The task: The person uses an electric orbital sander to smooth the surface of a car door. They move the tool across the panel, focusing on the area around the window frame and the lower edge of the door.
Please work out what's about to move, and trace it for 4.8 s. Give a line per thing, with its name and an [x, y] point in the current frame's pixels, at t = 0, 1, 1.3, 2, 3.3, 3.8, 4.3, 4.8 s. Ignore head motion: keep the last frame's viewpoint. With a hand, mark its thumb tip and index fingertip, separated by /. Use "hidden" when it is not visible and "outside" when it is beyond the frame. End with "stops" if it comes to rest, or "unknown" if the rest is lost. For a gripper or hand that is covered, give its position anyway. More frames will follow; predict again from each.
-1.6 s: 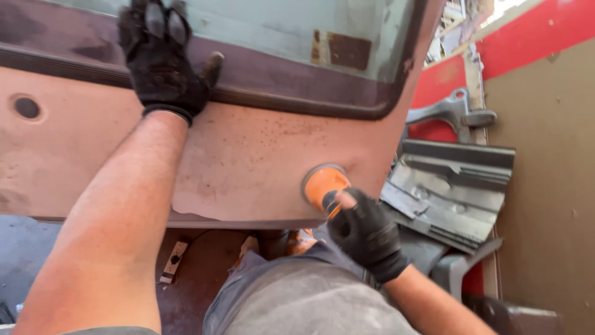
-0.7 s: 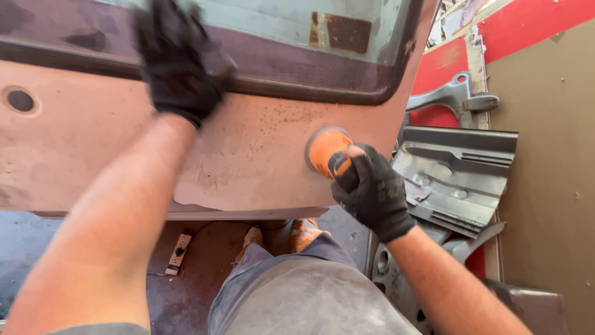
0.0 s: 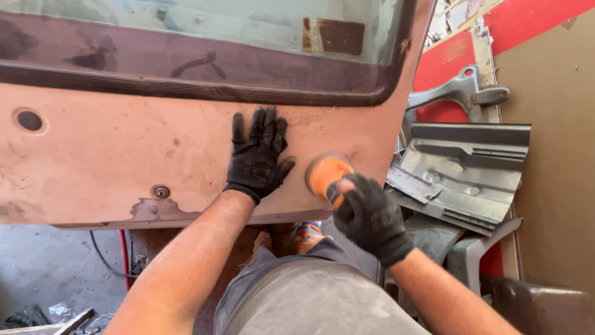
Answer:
orange electric orbital sander: [333, 181] [363, 165] [346, 180] [367, 156] [361, 173] [362, 173] [361, 169] [380, 154]
left hand: [294, 158]/[284, 119] [288, 154]/[285, 120] [287, 155]/[285, 121] [288, 155]/[285, 121] [288, 156]/[286, 122] [290, 158]/[286, 123] [291, 156]/[288, 123] [276, 152]/[260, 105]
right hand: [336, 207]/[337, 181] [356, 191]/[369, 165] [354, 197]/[354, 182] [367, 180]/[380, 157] [361, 186]/[378, 167] [367, 190]/[373, 177] [362, 186]/[372, 168] [368, 174]/[384, 150]

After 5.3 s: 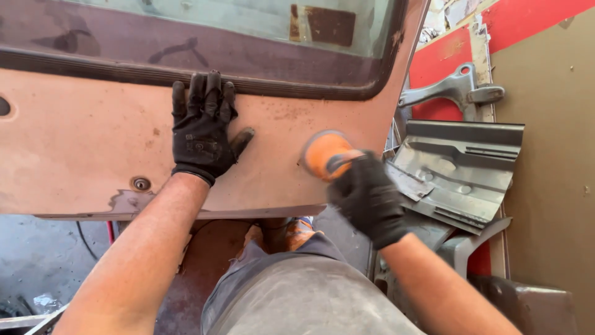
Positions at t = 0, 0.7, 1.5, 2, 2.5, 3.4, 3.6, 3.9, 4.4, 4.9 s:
orange electric orbital sander: [332, 157] [326, 172] [332, 175] [324, 168] [305, 166] [315, 174] [305, 169] [355, 168] [337, 162] [308, 171]
right hand: [336, 191]/[347, 164] [325, 198]/[332, 176] [326, 199]/[338, 173] [322, 192]/[336, 174] [308, 186]/[314, 167] [314, 201]/[325, 181] [308, 206]/[319, 178] [355, 189]/[375, 171] [334, 187]/[350, 173] [307, 202]/[313, 184]

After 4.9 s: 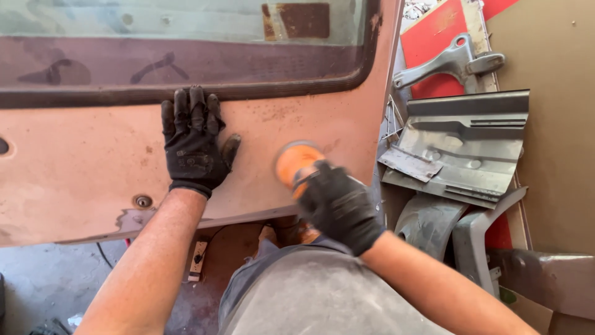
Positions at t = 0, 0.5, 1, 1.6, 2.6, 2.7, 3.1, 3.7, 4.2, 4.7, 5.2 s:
orange electric orbital sander: [300, 168] [292, 171] [292, 172] [321, 157] [327, 160] [324, 162] [314, 159] [292, 174] [318, 159] [315, 157] [301, 172]
left hand: [240, 138]/[214, 94] [238, 139]/[214, 95] [239, 138]/[213, 96] [238, 137]/[213, 96] [258, 176]/[232, 137] [246, 176]/[207, 157] [258, 217]/[245, 192] [240, 188]/[223, 182] [255, 166]/[246, 129] [255, 165]/[247, 128] [255, 173]/[251, 135]
right hand: [302, 200]/[307, 181] [298, 201]/[298, 180] [303, 202]/[301, 180] [329, 186]/[345, 156] [329, 187]/[339, 157] [324, 189]/[334, 159] [312, 185]/[332, 154] [294, 197]/[311, 169] [316, 183]/[336, 155] [312, 180]/[332, 152] [306, 188]/[320, 166]

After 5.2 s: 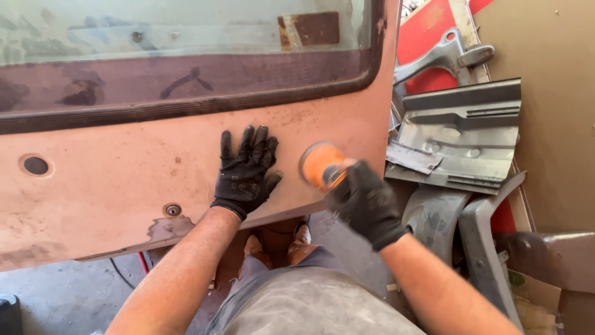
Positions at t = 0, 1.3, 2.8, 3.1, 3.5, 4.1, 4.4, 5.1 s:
orange electric orbital sander: [326, 169] [365, 148] [367, 150] [362, 167] [314, 178] [350, 171] [308, 177] [307, 168]
left hand: [280, 174]/[274, 138] [276, 155]/[269, 118] [274, 153]/[269, 119] [275, 153]/[269, 118] [274, 154]/[269, 119] [274, 155]/[269, 119] [273, 155]/[267, 120] [270, 154]/[264, 119]
right hand: [332, 184]/[344, 162] [361, 157]/[376, 144] [365, 162]/[386, 146] [359, 182]/[380, 167] [317, 195]/[323, 177] [346, 182]/[365, 173] [308, 204]/[316, 183] [314, 184]/[320, 173]

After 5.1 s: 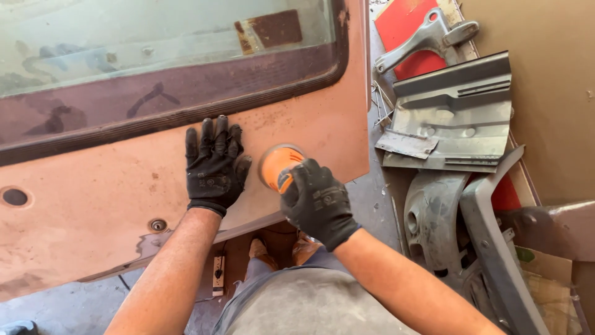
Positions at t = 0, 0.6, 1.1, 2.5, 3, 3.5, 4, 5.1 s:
orange electric orbital sander: [284, 170] [339, 134] [319, 135] [343, 155] [327, 151] [292, 162] [352, 136] [341, 170]
right hand: [292, 186]/[297, 174] [337, 146]/[355, 132] [326, 146]/[335, 133] [339, 164]/[357, 152] [331, 162]/[343, 147] [297, 173]/[304, 166] [349, 148]/[371, 127] [340, 177]/[357, 168]

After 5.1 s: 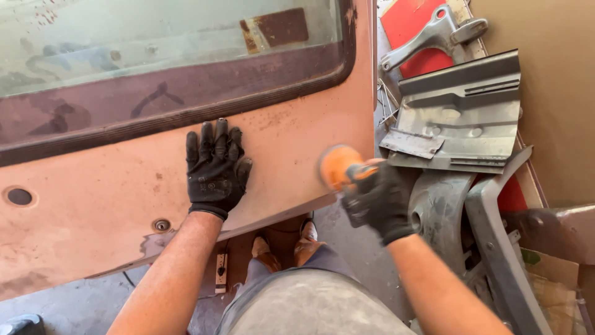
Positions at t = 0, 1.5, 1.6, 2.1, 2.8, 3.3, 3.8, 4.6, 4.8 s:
orange electric orbital sander: [346, 170] [355, 165] [362, 167] [329, 171] [309, 199] [197, 259] [208, 259] [214, 255] [202, 257]
left hand: [249, 161]/[237, 128] [241, 177]/[231, 146] [245, 182]/[235, 152] [237, 247]/[235, 221] [242, 256]/[225, 228] [85, 296]/[85, 294] outside [90, 162]/[103, 122] [85, 161]/[93, 121]
right hand: [345, 177]/[362, 168] [358, 174]/[358, 169] [367, 179]/[381, 163] [331, 184]/[355, 165] [312, 218]/[329, 192] [194, 285]/[192, 268] [210, 255]/[231, 257] [206, 279]/[238, 259] [195, 285]/[222, 261]

